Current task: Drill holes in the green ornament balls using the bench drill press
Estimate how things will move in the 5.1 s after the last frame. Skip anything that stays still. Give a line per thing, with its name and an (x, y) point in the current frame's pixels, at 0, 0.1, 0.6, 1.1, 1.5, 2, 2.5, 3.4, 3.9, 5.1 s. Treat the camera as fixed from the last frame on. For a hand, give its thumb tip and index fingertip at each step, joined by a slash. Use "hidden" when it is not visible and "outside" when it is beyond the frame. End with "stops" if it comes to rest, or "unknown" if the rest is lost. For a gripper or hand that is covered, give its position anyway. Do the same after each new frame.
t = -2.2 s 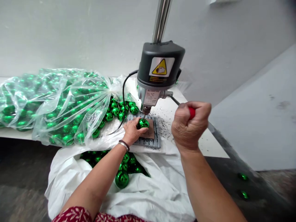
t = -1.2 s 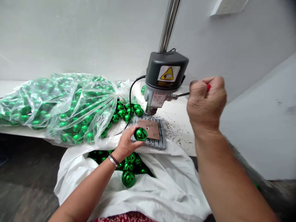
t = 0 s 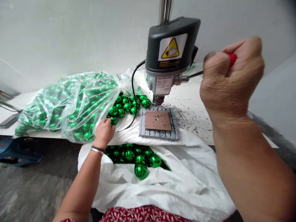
drill press lever with red knob: (230, 60) (231, 59) (230, 59) (227, 60) (227, 59) (227, 59) (227, 59) (225, 73) (219, 87) (230, 55)
green ornament ball: (111, 121) (111, 123) (121, 124) (141, 120) (149, 117) (147, 115) (149, 114) (156, 116) (157, 117) (138, 149)
left hand: (113, 124)/(112, 120) (112, 129)/(112, 124) (125, 128)/(121, 121) (142, 119)/(143, 116) (153, 118)/(153, 111) (153, 117)/(148, 110) (156, 118)/(152, 109) (162, 122)/(158, 110) (161, 122)/(159, 113) (117, 117)/(118, 113)
right hand: (214, 54)/(213, 61) (214, 54)/(214, 61) (209, 56)/(214, 61) (208, 53)/(217, 59) (211, 50)/(218, 60) (212, 49)/(219, 60) (214, 47)/(218, 60) (210, 66)/(212, 72) (206, 81)/(208, 85) (212, 52)/(217, 56)

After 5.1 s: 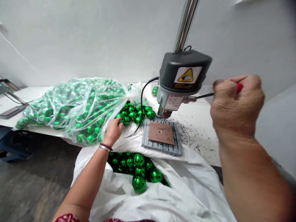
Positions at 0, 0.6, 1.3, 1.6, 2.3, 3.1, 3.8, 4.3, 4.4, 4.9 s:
drill press lever with red knob: (238, 88) (238, 91) (234, 93) (235, 93) (235, 92) (234, 93) (224, 117) (237, 93) (237, 84) (239, 88)
green ornament ball: (120, 118) (129, 118) (149, 126) (154, 127) (158, 127) (159, 128) (161, 130) (161, 128) (160, 130) (150, 172)
left hand: (123, 124)/(124, 120) (132, 118)/(131, 114) (154, 126)/(150, 120) (160, 131)/(157, 122) (164, 129)/(160, 120) (166, 134)/(162, 123) (166, 134)/(163, 124) (167, 134)/(164, 126) (166, 135)/(164, 126) (132, 123)/(133, 118)
right hand: (222, 82)/(226, 86) (219, 84)/(226, 89) (220, 83)/(222, 91) (225, 82)/(223, 90) (229, 82)/(220, 89) (224, 83)/(224, 91) (214, 109)/(215, 113) (220, 91)/(221, 99) (222, 78)/(229, 86) (218, 83)/(226, 87)

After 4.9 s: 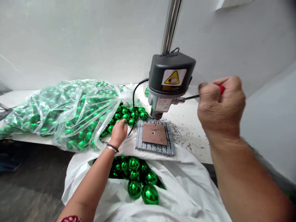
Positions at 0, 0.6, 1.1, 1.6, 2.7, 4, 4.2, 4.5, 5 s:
drill press lever with red knob: (221, 89) (218, 92) (216, 95) (218, 95) (217, 97) (210, 116) (219, 88) (220, 89) (220, 92)
green ornament ball: (124, 123) (127, 124) (139, 130) (145, 126) (151, 129) (154, 130) (152, 133) (136, 160) (134, 163)
left hand: (125, 126)/(126, 120) (129, 122)/(127, 118) (145, 129)/(141, 125) (151, 127)/(147, 121) (159, 133)/(154, 123) (159, 135)/(155, 127) (158, 138)/(155, 128) (138, 168)/(140, 152) (114, 132)/(112, 125)
right hand: (202, 85)/(209, 89) (202, 86)/(209, 91) (203, 87)/(207, 92) (205, 85)/(206, 92) (204, 89)/(207, 95) (200, 108)/(201, 111) (203, 83)/(209, 89) (204, 84)/(208, 89) (204, 86)/(206, 92)

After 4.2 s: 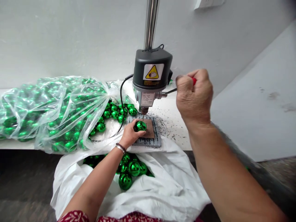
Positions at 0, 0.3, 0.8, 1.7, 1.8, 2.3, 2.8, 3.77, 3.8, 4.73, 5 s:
drill press lever with red knob: (193, 81) (194, 82) (194, 85) (191, 89) (191, 89) (189, 89) (188, 92) (184, 112) (184, 111) (192, 84) (186, 98)
green ornament ball: (141, 127) (126, 154) (125, 158) stops
green ornament ball: (101, 127) (101, 127) (102, 125) (128, 123) (132, 123) (139, 122) (142, 124) (143, 125) (143, 124) (143, 120) (143, 120)
left hand: (145, 131)/(143, 122) (127, 161)/(129, 146) (104, 129)/(101, 123) (128, 120)/(128, 116) (135, 121)/(133, 117) (144, 124)/(141, 117) (148, 128)/(144, 119) (148, 129)/(145, 121) (148, 129)/(145, 121) (128, 132)/(131, 127) (126, 131)/(126, 126)
right hand: (180, 77)/(185, 82) (181, 78)/(184, 82) (181, 80)/(182, 85) (181, 82)/(184, 87) (182, 82)/(184, 87) (180, 79)/(182, 86) (180, 84)/(182, 89) (175, 105)/(177, 107) (175, 106)/(177, 108) (180, 80)/(183, 84) (179, 91)/(180, 95)

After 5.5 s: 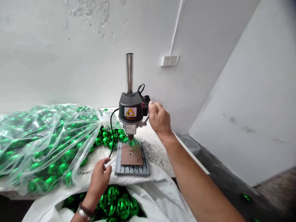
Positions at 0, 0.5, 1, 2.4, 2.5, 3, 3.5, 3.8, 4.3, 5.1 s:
green ornament ball: (133, 144) (133, 144) (133, 144) (133, 144) (133, 144) (124, 148) (130, 163) hidden hidden hidden
clear plastic bag of green balls: (49, 147) (49, 147) (49, 147) (49, 147) (49, 147) (49, 147) (49, 147) (49, 147) (25, 159) (41, 145)
white sack of green balls: (111, 204) (111, 204) (111, 204) outside outside outside outside outside (118, 212) (124, 220)
left hand: (108, 165)/(109, 159) (102, 171)/(103, 167) (100, 176)/(102, 172) outside outside outside unknown
right hand: (150, 100)/(150, 111) (147, 96)/(143, 102) (153, 113)/(151, 113) outside outside (118, 157)/(122, 145) (121, 168)/(124, 158) (109, 192)/(111, 180) outside (94, 122)/(96, 114)

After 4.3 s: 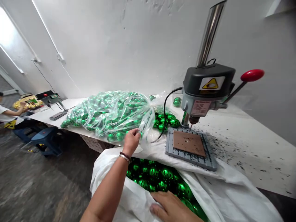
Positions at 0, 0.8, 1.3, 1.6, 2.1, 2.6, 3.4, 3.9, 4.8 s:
green ornament ball: hidden hidden hidden hidden hidden (147, 141) (155, 147) (172, 147) (187, 150)
green ornament ball: hidden hidden hidden hidden hidden hidden (147, 136) (157, 145) hidden
left hand: (137, 134)/(139, 131) (102, 130)/(100, 133) (106, 103)/(105, 103) unknown
right hand: (152, 204)/(148, 204) (145, 104)/(147, 97) (147, 95)/(151, 97) (147, 94)/(151, 95) (142, 121)/(144, 119) (141, 145)/(140, 141) (154, 149)/(155, 139) (170, 145)/(172, 141) (185, 155)/(188, 144)

